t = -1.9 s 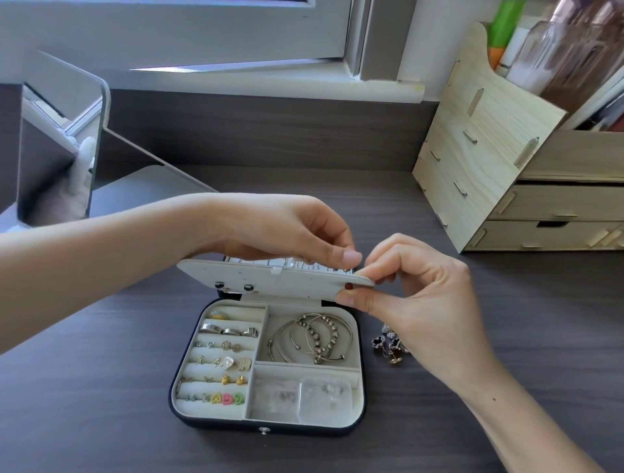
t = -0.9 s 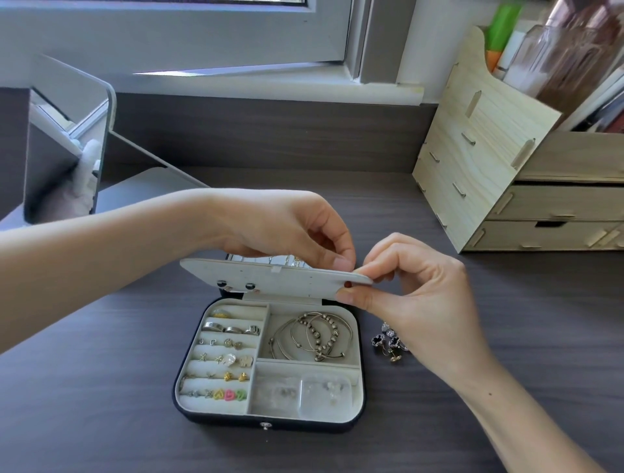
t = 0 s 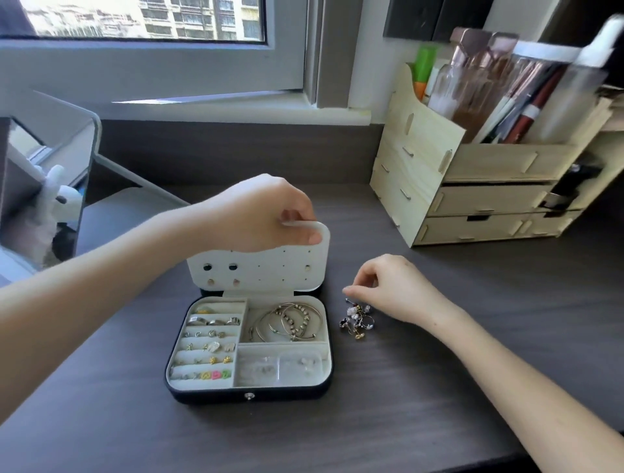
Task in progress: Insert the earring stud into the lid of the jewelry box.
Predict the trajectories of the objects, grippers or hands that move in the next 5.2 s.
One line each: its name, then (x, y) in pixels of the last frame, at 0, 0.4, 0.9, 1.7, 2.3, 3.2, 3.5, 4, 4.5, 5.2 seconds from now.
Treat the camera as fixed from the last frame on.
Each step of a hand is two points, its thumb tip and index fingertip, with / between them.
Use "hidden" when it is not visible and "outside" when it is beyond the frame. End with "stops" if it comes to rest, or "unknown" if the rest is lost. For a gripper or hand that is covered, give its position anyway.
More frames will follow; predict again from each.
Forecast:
red stud earring: (347, 297) (347, 270) (318, 210) (315, 219) (305, 201) (309, 204) (314, 207) (310, 203) stops
left hand: (322, 234)/(310, 234) (318, 223)/(316, 216) (319, 211)/(321, 208) (313, 209)/(311, 220) (307, 199)/(303, 218) (308, 197)/(305, 213) (306, 198)/(303, 215) (307, 194)/(307, 213) (307, 196)/(305, 212) (307, 193)/(303, 210)
right hand: (343, 288)/(356, 296) (341, 254)/(345, 265) (320, 202)/(328, 209) (318, 196)/(318, 229) (299, 196)/(317, 205) (307, 192)/(312, 226) (311, 180)/(314, 227) (304, 209)/(314, 210) (305, 197)/(307, 224) (304, 193)/(311, 226)

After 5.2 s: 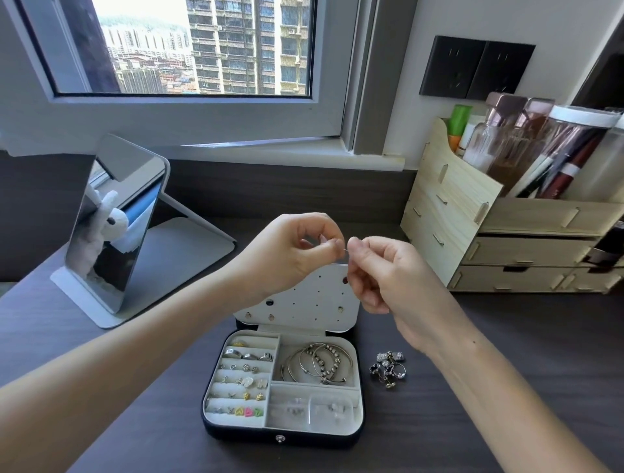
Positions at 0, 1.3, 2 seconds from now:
red stud earring: (347, 250) (345, 292) (340, 298)
left hand: (350, 241)/(344, 255) (341, 228)/(338, 241) (342, 245)/(340, 257)
right hand: (345, 239)/(351, 272) (338, 295)/(354, 308) (326, 303)/(365, 299)

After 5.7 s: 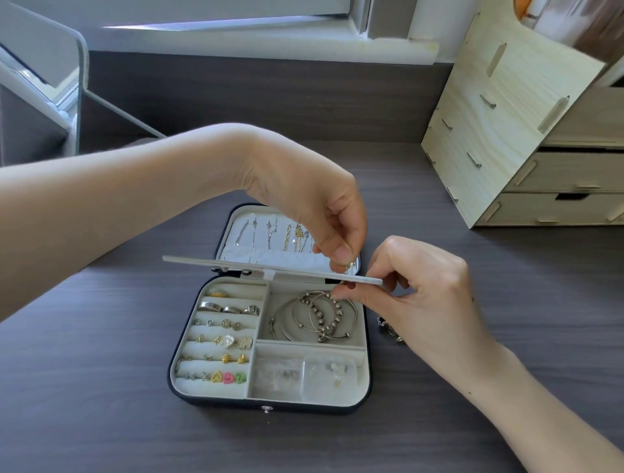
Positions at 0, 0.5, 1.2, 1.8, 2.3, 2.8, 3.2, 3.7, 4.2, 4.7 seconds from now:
white perforated jewelry box inner lid: hidden hidden (275, 264) (275, 264) (275, 264) (274, 263) (274, 264) (274, 271) (275, 277) (280, 280)

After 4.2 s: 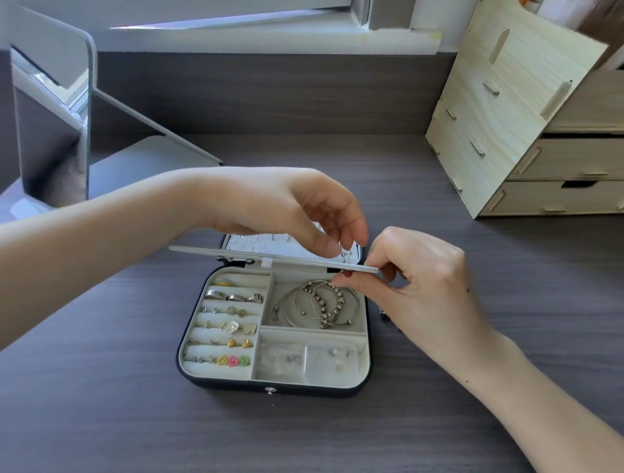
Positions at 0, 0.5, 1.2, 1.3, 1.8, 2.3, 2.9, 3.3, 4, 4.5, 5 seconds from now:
white perforated jewelry box inner lid: (273, 259) (275, 262) (279, 240) (281, 231) (288, 217) (287, 222) (274, 238) (274, 238) (274, 238) (274, 238) (251, 225)
gold and white stud earring: hidden hidden hidden hidden hidden (396, 296) (331, 218) (310, 218) (327, 208) (296, 191) (295, 187)
left hand: (344, 257)/(358, 250) (365, 253)/(347, 261) (338, 161)/(331, 217) (290, 116)/(302, 188) (251, 154)/(261, 158) (253, 174)/(256, 162) (319, 221)/(328, 219) (315, 214)/(318, 235) (261, 208)/(259, 224) (238, 201)/(242, 207) (237, 194)/(239, 200)
right hand: (338, 264)/(377, 270) (337, 264)/(377, 270) (331, 252)/(379, 254) (326, 241)/(382, 243) (362, 202)/(381, 212) (388, 288)/(386, 290) (331, 216)/(323, 224) (311, 222)/(301, 220) (323, 214)/(330, 215) (298, 190)/(297, 194) (296, 186)/(296, 192)

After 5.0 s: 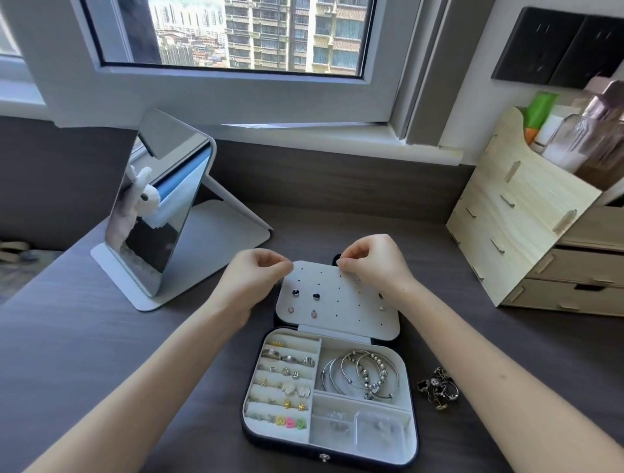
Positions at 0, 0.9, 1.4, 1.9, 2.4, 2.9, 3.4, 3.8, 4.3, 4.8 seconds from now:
white perforated jewelry box inner lid: (337, 300) (323, 296) (309, 311) (303, 319) (318, 335) (322, 346) (330, 341) (333, 340) (336, 342) (344, 325)
black jewelry box: (331, 396) (331, 396) (331, 396) (331, 396) (331, 396) (331, 396) (331, 396) (331, 396) (331, 396) (339, 424)
gold and white stud earring: (339, 260) (305, 263) (296, 277) (290, 283) (293, 327) (292, 340) (293, 339) (294, 337) (292, 340) (292, 311)
left hand: (292, 262)/(293, 267) (275, 252)/(288, 249) (270, 271)/(288, 269) (262, 286)/(280, 284) (289, 318)/(290, 318) (291, 327)/(300, 330) (295, 327)/(302, 326) (298, 327)/(298, 312) (302, 336)/(301, 328) (295, 326)/(305, 306)
right hand: (341, 259)/(340, 265) (300, 259)/(303, 262) (293, 277)/(295, 275) (287, 277)/(301, 267) (290, 316)/(309, 305) (290, 326)/(310, 315) (291, 325)/(310, 317) (291, 324)/(309, 316) (290, 329)/(312, 319) (297, 302)/(309, 288)

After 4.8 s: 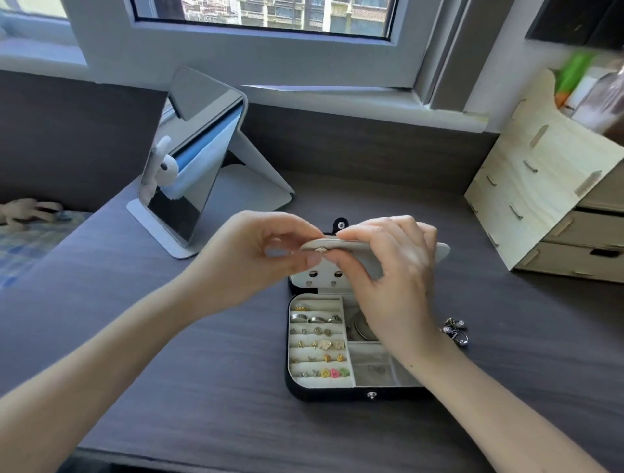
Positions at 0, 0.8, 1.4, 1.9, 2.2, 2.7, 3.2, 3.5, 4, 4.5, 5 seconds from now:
white perforated jewelry box inner lid: (371, 260) (355, 249) (347, 254) (347, 254) (347, 254) (347, 254) (347, 254) (346, 249) (347, 250) (353, 261) (356, 278)
gold and white stud earring: (321, 251) (317, 220) stops
gold and white stud earring: hidden (458, 319) (334, 224) (331, 222) (328, 230) (335, 231) (341, 234) (341, 232) (341, 230) (347, 246) (351, 277)
left hand: (325, 262)/(333, 246) (317, 221)/(318, 204) (342, 216)/(336, 217) (342, 216)/(330, 229) (343, 229)/(336, 237) (351, 227)/(344, 234) (340, 219)/(334, 227) (325, 211)/(326, 223) (316, 208)/(325, 220) (320, 220)/(327, 229) (351, 266)/(356, 273)
right hand: (326, 243)/(336, 233) (464, 318)/(457, 317) (331, 226)/(325, 218) (330, 223)/(331, 217) (326, 232)/(326, 229) (333, 236)/(336, 235) (338, 232)/(342, 233) (341, 225)/(346, 224) (338, 224)/(345, 225) (344, 237)/(358, 234) (349, 262)/(365, 260)

